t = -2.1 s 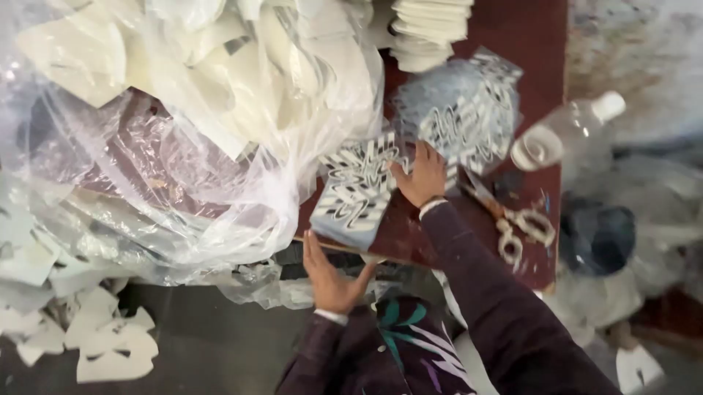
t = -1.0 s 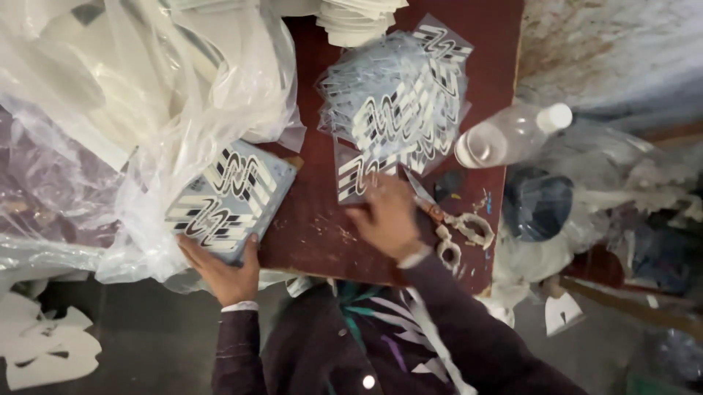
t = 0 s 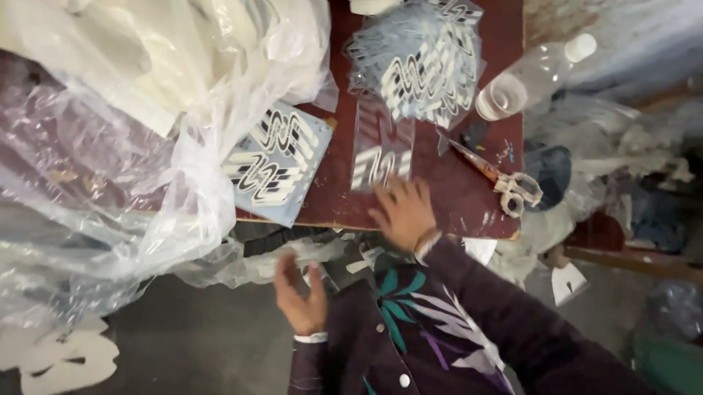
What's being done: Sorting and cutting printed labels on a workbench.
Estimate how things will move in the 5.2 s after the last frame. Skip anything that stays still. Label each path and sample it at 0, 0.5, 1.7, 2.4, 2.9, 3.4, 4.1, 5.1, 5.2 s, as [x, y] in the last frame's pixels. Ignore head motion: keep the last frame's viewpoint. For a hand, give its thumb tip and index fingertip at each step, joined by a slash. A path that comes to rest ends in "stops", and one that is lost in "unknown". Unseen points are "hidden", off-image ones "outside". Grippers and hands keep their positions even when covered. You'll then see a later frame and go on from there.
large scissors with wrapped handles: [494, 177] [494, 177] [494, 177] [494, 177] [494, 177] [486, 170] [481, 205] [440, 226] [436, 217]
small bunch of clear printed labels: [382, 148] [352, 194] [349, 211] [377, 189] [386, 196] [359, 214] [363, 243] [395, 254] [385, 253]
left hand: [313, 265]/[286, 255] [359, 235]/[351, 236] [347, 252]/[345, 257] [370, 216]/[364, 210] [376, 218]/[368, 212] [349, 242]/[344, 238] [362, 258]/[354, 256] [392, 253]/[390, 240] [376, 255]/[371, 247]
right hand: [371, 213]/[375, 181] [432, 182]/[432, 143] [400, 272]/[379, 252] [420, 208]/[411, 155] [433, 211]/[424, 142] [481, 209]/[476, 163] [507, 230]/[478, 226] [433, 261]/[428, 232] [431, 259]/[421, 232]

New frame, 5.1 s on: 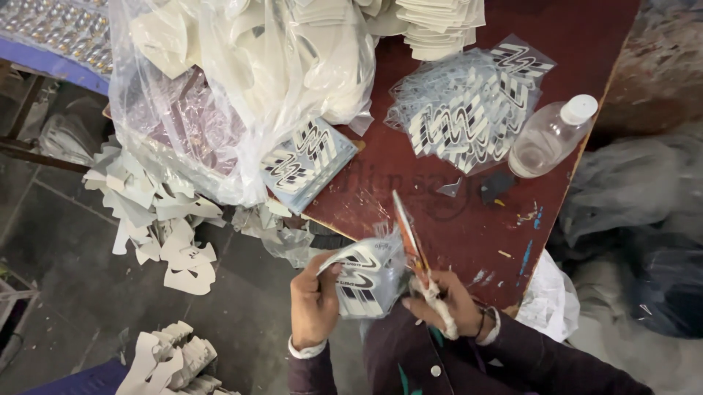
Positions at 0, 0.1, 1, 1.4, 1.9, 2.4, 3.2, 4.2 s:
large scissors with wrapped handles: [422, 272] [427, 264] [412, 287] [416, 279] [391, 291] [423, 249] [506, 259] outside
small bunch of clear printed labels: [365, 276] [364, 275] [361, 247] [363, 245] [300, 195] [378, 185] [355, 203] [380, 223]
clear plastic offcuts: hidden hidden [417, 200] [457, 213] [457, 213] [457, 213] [457, 213] [536, 336]
left hand: [336, 265]/[342, 255] [333, 263]/[334, 257] [325, 241]/[325, 235] [333, 237]/[335, 232] [273, 201]/[267, 191] [352, 188]/[339, 178] [355, 209]/[320, 196] [519, 365]/[524, 355]
right hand: [412, 306]/[416, 275] [415, 304]/[415, 274] [410, 324]/[406, 289] [405, 318]/[407, 298] [401, 327]/[401, 318] [408, 278]/[407, 280] [483, 285]/[490, 298] outside

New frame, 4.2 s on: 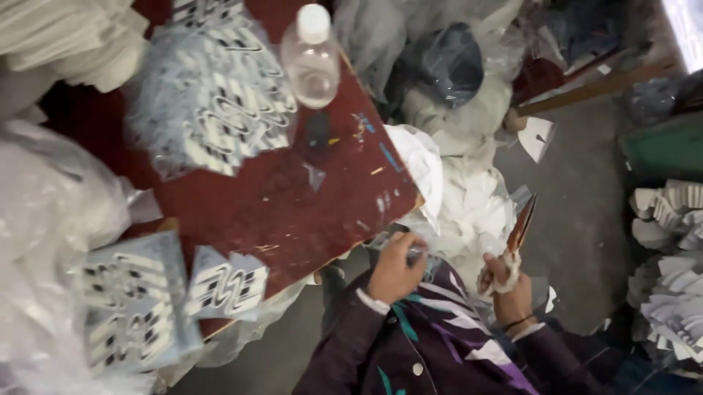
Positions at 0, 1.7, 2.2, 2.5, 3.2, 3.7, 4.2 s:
large scissors with wrapped handles: [512, 248] [399, 162] [392, 163] [389, 164] [378, 165] stops
larger bunch of clear printed labels: hidden hidden hidden [234, 92] [272, 138] [297, 206] [269, 368]
left hand: [421, 252]/[417, 241] [324, 340]/[313, 344] unknown
right hand: [489, 253]/[489, 271] [413, 193]/[435, 178] [334, 178]/[324, 147] [251, 130]/[196, 101] [316, 167]/[273, 134] [346, 223]/[334, 216] [303, 269]/[292, 249]

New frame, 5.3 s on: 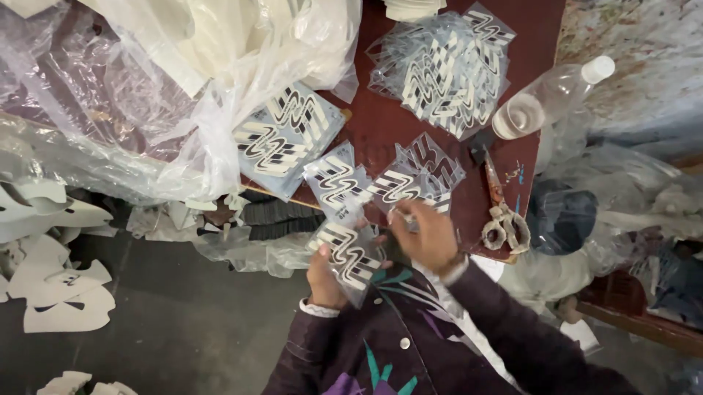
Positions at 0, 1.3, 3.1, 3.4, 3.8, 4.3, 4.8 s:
larger bunch of clear printed labels: [347, 256] [354, 248] hidden [332, 261] [341, 264] [353, 260] [345, 266]
handful of clear printed labels: hidden hidden [433, 55] [451, 40] [431, 163] [423, 178] [423, 178]
left hand: [327, 245]/[361, 221] [344, 252]/[363, 219] unknown
right hand: [387, 223]/[392, 213] [426, 232]/[422, 222] [420, 92]/[421, 77] [482, 37]/[487, 44] [420, 190]/[417, 185] [419, 228]/[419, 221] [391, 254]/[387, 231]

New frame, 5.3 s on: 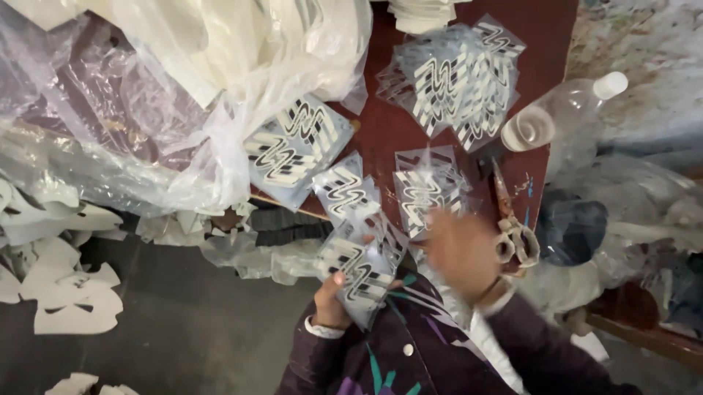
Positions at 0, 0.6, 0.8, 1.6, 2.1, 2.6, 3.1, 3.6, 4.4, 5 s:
large scissors with wrapped handles: [507, 214] [507, 214] [507, 214] [507, 214] [507, 214] [507, 214] [507, 214] [507, 214] [508, 227] [530, 288]
larger bunch of clear printed labels: [360, 267] [350, 274] [348, 275] [349, 268] [349, 279] [345, 269] [357, 276] [405, 268] [415, 225] [433, 240]
handful of clear printed labels: [431, 191] [431, 191] [423, 191] [416, 189] [416, 189] [418, 187] [403, 221] hidden hidden hidden
left hand: [337, 278]/[364, 249] [317, 278]/[358, 244] [320, 276]/[357, 242] [321, 277]/[349, 256] [315, 293]/[353, 254] [307, 275]/[343, 243] [347, 282]/[368, 251] [390, 291]/[414, 253] [402, 233]/[395, 226] [424, 253]/[414, 248]
right hand: [432, 237]/[425, 222] [411, 239]/[414, 223] [420, 226]/[419, 222] [377, 307]/[368, 298] [378, 246]/[373, 237] [403, 227]/[409, 202] [406, 282]/[401, 260] [427, 274]/[435, 250] [498, 252]/[513, 238] [529, 324]/[515, 319]

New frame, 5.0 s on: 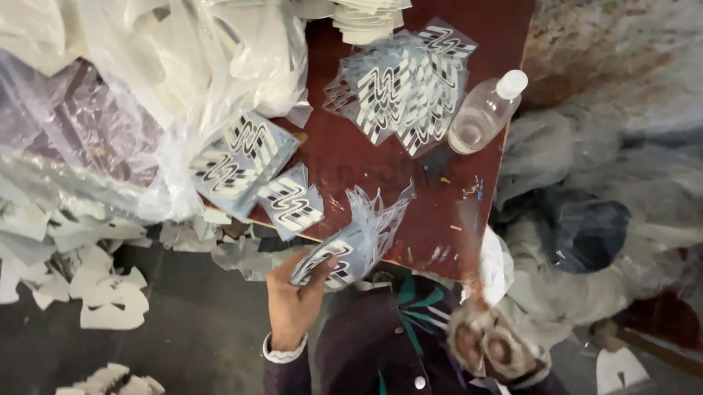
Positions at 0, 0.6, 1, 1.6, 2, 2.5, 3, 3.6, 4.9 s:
large scissors with wrapped handles: [475, 296] [418, 322] [416, 326] [414, 311] [415, 273] [409, 269] [408, 271] [414, 259] [408, 271]
larger bunch of clear printed labels: [346, 247] [367, 284] [374, 316] [377, 308] [381, 265] [381, 263] [380, 262] [378, 268] [394, 241]
left hand: [333, 259]/[328, 255] [330, 328]/[342, 291] [351, 343]/[350, 316] [350, 329]/[351, 297] [355, 272]/[359, 245] [363, 278]/[360, 242] [362, 275]/[360, 240] [351, 281]/[350, 242] [377, 269]/[362, 229]
right hand: [479, 336]/[467, 329] [448, 345]/[393, 311] [456, 366]/[405, 302] [390, 335]/[392, 301] [399, 330]/[395, 266] [390, 309]/[393, 269] [391, 303]/[395, 263] [395, 301]/[395, 285] [382, 297]/[408, 257]

